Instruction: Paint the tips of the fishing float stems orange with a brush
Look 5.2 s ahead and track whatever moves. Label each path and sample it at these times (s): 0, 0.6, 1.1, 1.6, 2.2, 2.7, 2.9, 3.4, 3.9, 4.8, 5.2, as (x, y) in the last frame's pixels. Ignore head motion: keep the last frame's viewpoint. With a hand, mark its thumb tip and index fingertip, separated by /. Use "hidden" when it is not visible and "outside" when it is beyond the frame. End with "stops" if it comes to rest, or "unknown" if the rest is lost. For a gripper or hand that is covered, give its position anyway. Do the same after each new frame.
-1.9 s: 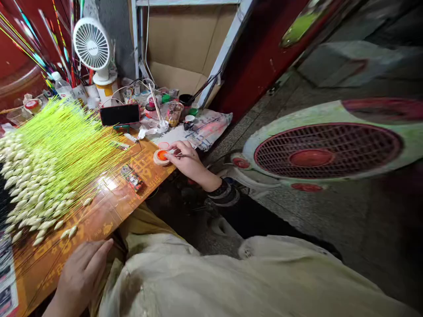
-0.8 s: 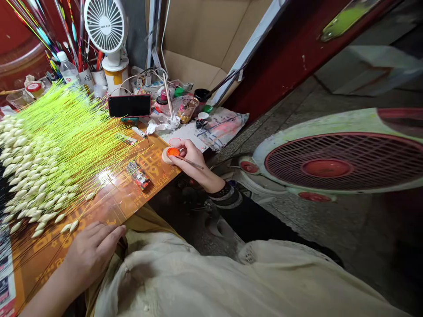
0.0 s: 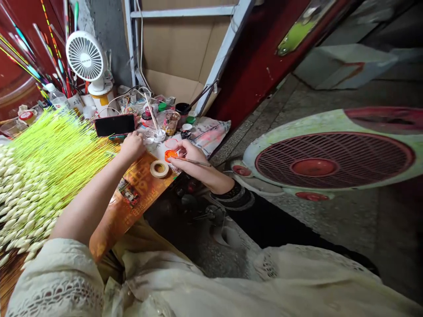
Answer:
thin paintbrush with orange tip: (193, 162) (199, 162) (205, 163) stops
small cap of orange paint: (171, 155) (179, 155) stops
small crumpled white tissue: (145, 136) (146, 144) (164, 166) (143, 138) (148, 158) (171, 166) (168, 165) (164, 167) stops
left hand: (143, 145)/(143, 141) (146, 142)/(138, 144) (163, 173)/(162, 172) (140, 145)/(143, 145) (148, 156)/(147, 153) (165, 173)/(164, 167) (161, 169)/(160, 161) (158, 170)/(161, 169) (156, 177)/(163, 174) (156, 168)/(164, 170) (157, 175)/(167, 168)
right hand: (170, 159)/(174, 151) (177, 159)/(181, 152) (182, 159)/(185, 151) (180, 160)/(183, 153) (180, 160)/(183, 152) (180, 158)/(183, 150) (177, 158)/(181, 150) (178, 159)/(181, 151) stops

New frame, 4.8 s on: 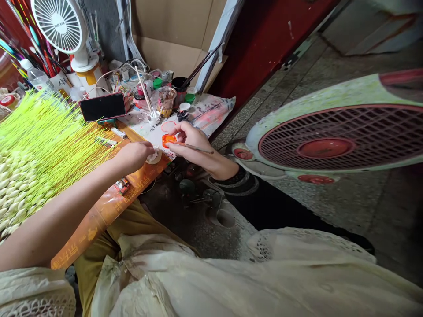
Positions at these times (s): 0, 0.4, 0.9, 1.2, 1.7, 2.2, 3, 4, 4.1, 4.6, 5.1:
thin paintbrush with orange tip: (192, 147) (194, 149) (186, 146) (182, 146) (185, 145) (184, 147) (171, 153) (173, 158) (172, 158) (172, 156) (167, 154)
small cap of orange paint: (169, 140) (169, 141) (161, 141) (157, 142) (159, 141) (158, 143) (152, 149) stops
small crumpled white tissue: (153, 153) (153, 151) (152, 152) (150, 153) (155, 152) (155, 153) (144, 151) stops
left hand: (145, 154)/(154, 156) (146, 162)/(157, 154) (143, 157)/(148, 159) (140, 150)/(149, 153) (150, 157)/(153, 159) (146, 161)/(154, 155) (153, 176)/(155, 172) (153, 178)/(152, 177) stops
right hand: (166, 145)/(171, 136) (166, 146)/(172, 137) (159, 146)/(163, 136) (155, 147)/(158, 136) (158, 145)/(160, 136) (156, 146)/(161, 137) (151, 154)/(154, 146) stops

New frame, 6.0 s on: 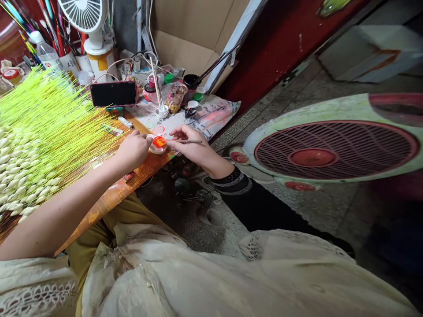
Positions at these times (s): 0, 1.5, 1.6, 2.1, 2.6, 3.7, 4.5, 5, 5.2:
thin paintbrush with orange tip: (184, 142) (175, 125) (175, 125) (173, 127) (179, 130) (186, 134) (191, 132) (210, 126) (212, 127)
left hand: (146, 146)/(148, 145) (147, 143)/(148, 147) (147, 143)/(148, 147) (150, 132)/(149, 135) (146, 143)/(149, 137) (149, 147)/(148, 142) stops
right hand: (164, 143)/(170, 136) (163, 127)/(164, 132) (163, 127)/(164, 131) (164, 130)/(163, 133) (165, 132)/(165, 137) (176, 136)/(171, 140) (182, 127)/(177, 136) (208, 116)/(189, 125) (221, 112)/(194, 125)

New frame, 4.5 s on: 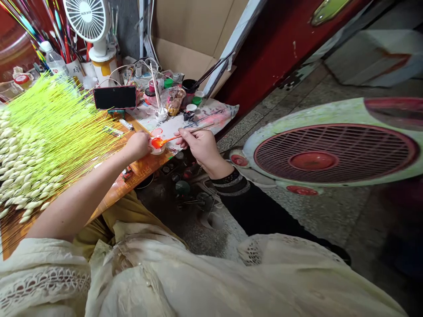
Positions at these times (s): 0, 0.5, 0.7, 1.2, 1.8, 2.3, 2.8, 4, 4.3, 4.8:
thin paintbrush with orange tip: (187, 133) (204, 127) (206, 129) (201, 136) (190, 138) (189, 140) (199, 139) (191, 136) (195, 128) (197, 132)
right hand: (178, 128)/(174, 137) (201, 118)/(185, 127) (213, 114)/(190, 127) (219, 121)/(200, 134) (189, 129)/(181, 139) (181, 138)/(177, 142) (194, 134)/(185, 138) (189, 131)/(183, 132) (194, 122)/(185, 123) (198, 126)/(191, 126)

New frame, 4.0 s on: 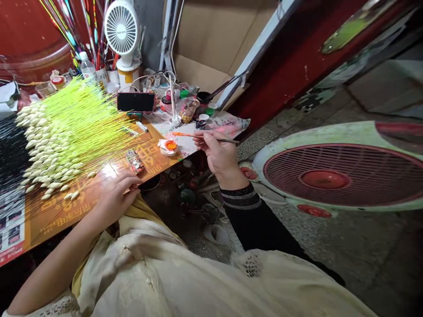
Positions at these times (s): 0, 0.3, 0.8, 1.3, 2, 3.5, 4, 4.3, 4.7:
thin paintbrush with orange tip: (205, 137) (209, 130) (211, 133) (138, 161) (24, 314) (47, 301) (64, 275) (68, 270) (69, 266)
larger white tissue sheet: hidden hidden hidden hidden hidden (67, 289) (67, 289) (66, 285) (65, 278)
left hand: (137, 188)/(143, 184) (107, 213)/(112, 208) (104, 218)/(108, 215) (66, 243)/(72, 236) outside unknown
right hand: (203, 132)/(197, 134) (209, 124)/(200, 125) (212, 127)/(206, 128) (132, 156)/(129, 157) outside (39, 305)/(44, 304) (61, 279)/(62, 280) (69, 271)/(69, 273) (68, 269)/(68, 271)

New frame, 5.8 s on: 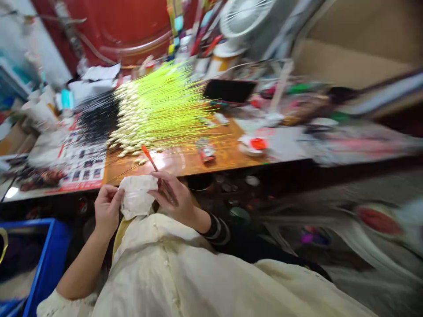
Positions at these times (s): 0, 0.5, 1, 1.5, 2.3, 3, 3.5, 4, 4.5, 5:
thin paintbrush with orange tip: (159, 174) (327, 181) (374, 172) (366, 116) (354, 107) (336, 154) (324, 157) (322, 139) (341, 129) hidden
small cap of orange paint: (258, 144) (258, 144) (258, 144) (258, 144) (256, 134) (254, 135) (257, 131) (244, 126) (236, 133) (235, 134)
small crumpled white tissue: (248, 144) (248, 144) (248, 144) (248, 144) (248, 144) (259, 144) (258, 143) (247, 137) (250, 138) (258, 127)
larger white tissue sheet: (137, 195) (270, 180) (320, 165) (318, 127) (307, 125) (322, 119) stops
left hand: (122, 190)/(118, 194) (255, 172)/(245, 175) (258, 150)/(256, 149) (251, 123)/(264, 113) (262, 138)/(262, 128) (265, 137)/(262, 127) (264, 134)/(264, 122) (247, 130)/(253, 117) (239, 136)/(242, 124) (237, 137)/(240, 125)
right hand: (149, 193)/(150, 176) (295, 182)/(310, 174) (340, 169)/(355, 165) (341, 121)/(347, 113) (323, 128)/(321, 117) (273, 158)/(272, 146) (266, 157)/(265, 151) (265, 139)/(258, 140) (278, 127)/(274, 133) (292, 102)/(285, 105)

